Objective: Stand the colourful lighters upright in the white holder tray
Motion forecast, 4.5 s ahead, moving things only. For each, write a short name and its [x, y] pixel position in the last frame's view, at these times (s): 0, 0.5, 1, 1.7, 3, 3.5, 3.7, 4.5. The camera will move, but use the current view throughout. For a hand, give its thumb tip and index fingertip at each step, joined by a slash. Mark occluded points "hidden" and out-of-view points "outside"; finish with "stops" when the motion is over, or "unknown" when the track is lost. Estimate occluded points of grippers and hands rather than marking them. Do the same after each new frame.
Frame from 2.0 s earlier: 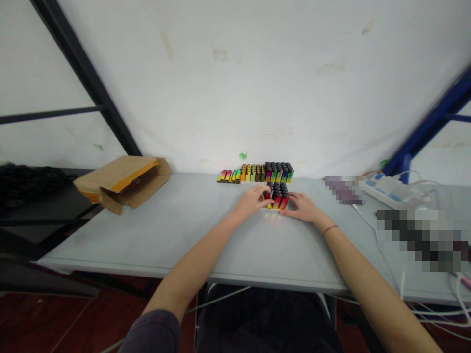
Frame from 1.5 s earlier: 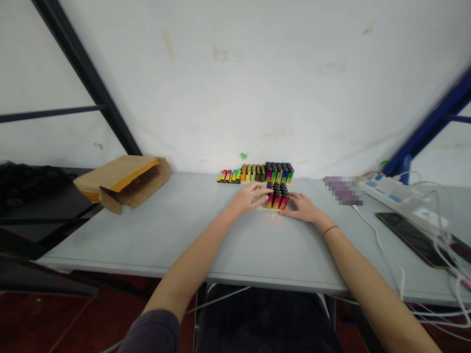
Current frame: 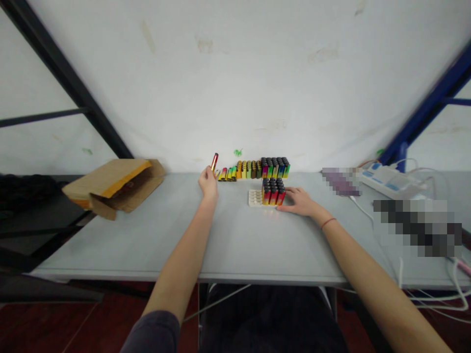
red and yellow lighter: [214, 163] [233, 170] [243, 179] [238, 181] [242, 183] [258, 185] stops
left hand: [210, 166]/[216, 168] [244, 173]/[241, 171] [256, 172]/[247, 177] [232, 165]/[237, 184] [238, 168]/[244, 177] [256, 181]/[259, 180] [257, 183]/[261, 182] [226, 173]/[230, 169]

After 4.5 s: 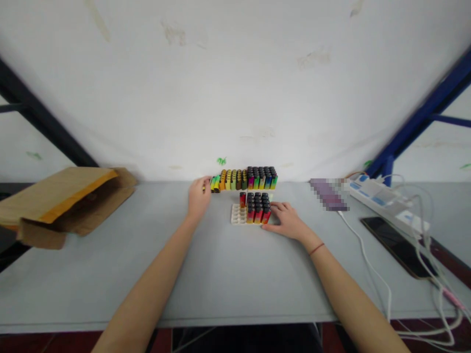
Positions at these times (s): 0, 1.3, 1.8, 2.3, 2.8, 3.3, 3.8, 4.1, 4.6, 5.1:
white and yellow lighter: [204, 185] [212, 184] [219, 196] [213, 196] [215, 197] [225, 196] [239, 200] [244, 200] stops
left hand: [209, 184]/[213, 179] [220, 185]/[220, 189] [218, 185]/[225, 199] [210, 189]/[213, 204] [211, 187]/[214, 204] [227, 193]/[229, 196] [240, 202]/[242, 198] [242, 201]/[244, 194] [207, 186]/[209, 178] [201, 185]/[201, 184]

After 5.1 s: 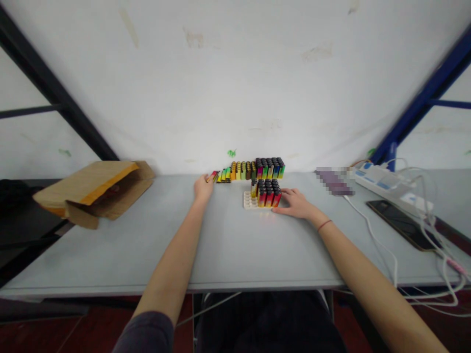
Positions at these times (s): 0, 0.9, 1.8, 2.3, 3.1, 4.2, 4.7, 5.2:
red and yellow lighter: [213, 176] [223, 178] [226, 185] [225, 185] [249, 186] [255, 192] stops
left hand: [213, 177]/[212, 177] [232, 173]/[227, 177] [221, 174]/[225, 188] [221, 173]/[225, 187] [250, 187]/[247, 184] [218, 183]/[221, 176] [215, 188]/[209, 190] [219, 172]/[224, 178]

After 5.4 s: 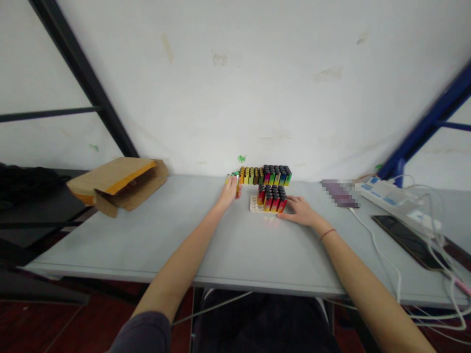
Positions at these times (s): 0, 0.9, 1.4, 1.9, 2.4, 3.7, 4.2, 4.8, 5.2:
white and yellow lighter: [237, 183] [237, 189] [237, 188] [248, 188] [260, 199] stops
white and yellow lighter: [228, 179] [228, 179] [228, 179] [228, 179] [228, 179] [227, 180] [225, 186] [233, 174] [242, 178]
left hand: [237, 172]/[238, 182] [230, 179]/[237, 190] [230, 180]/[237, 191] [252, 181]/[249, 190] [264, 200]/[262, 198] [228, 188]/[230, 180] [225, 190]/[220, 188] [238, 176]/[232, 176] [243, 172]/[243, 180]

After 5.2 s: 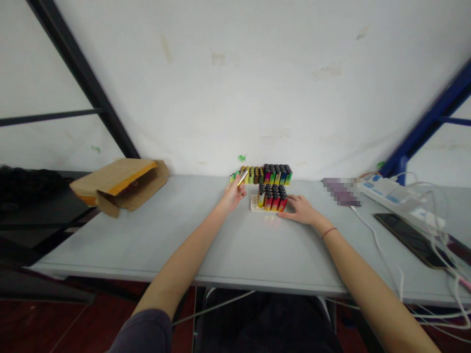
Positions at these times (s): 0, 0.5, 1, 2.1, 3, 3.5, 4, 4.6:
white and yellow lighter: [242, 177] [244, 186] [240, 190] [254, 190] [261, 201] stops
left hand: [243, 171]/[243, 180] [248, 179]/[247, 187] [236, 179]/[238, 194] [255, 178]/[254, 187] [262, 204]/[263, 198] [237, 182]/[240, 175] [232, 186]/[232, 182] [236, 189]/[238, 181]

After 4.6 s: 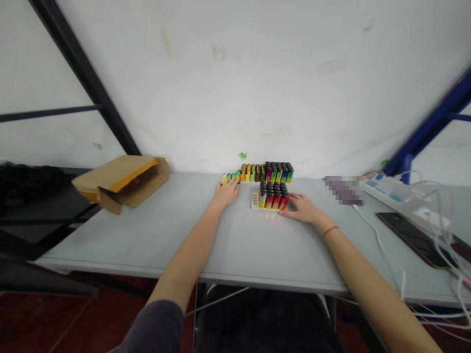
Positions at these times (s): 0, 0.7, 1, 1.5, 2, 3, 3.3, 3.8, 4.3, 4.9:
white and yellow lighter: [224, 178] [220, 179] [213, 182] [222, 180] [233, 184] [238, 186] [242, 186] [252, 187] [256, 189] [255, 191]
left hand: [237, 187]/[239, 178] [225, 182]/[225, 178] [213, 186]/[209, 178] [226, 185]/[222, 178] [227, 173]/[234, 187] [234, 175]/[239, 188] [241, 176]/[244, 185] [253, 184]/[255, 182] [253, 188]/[256, 183] [227, 185]/[229, 178]

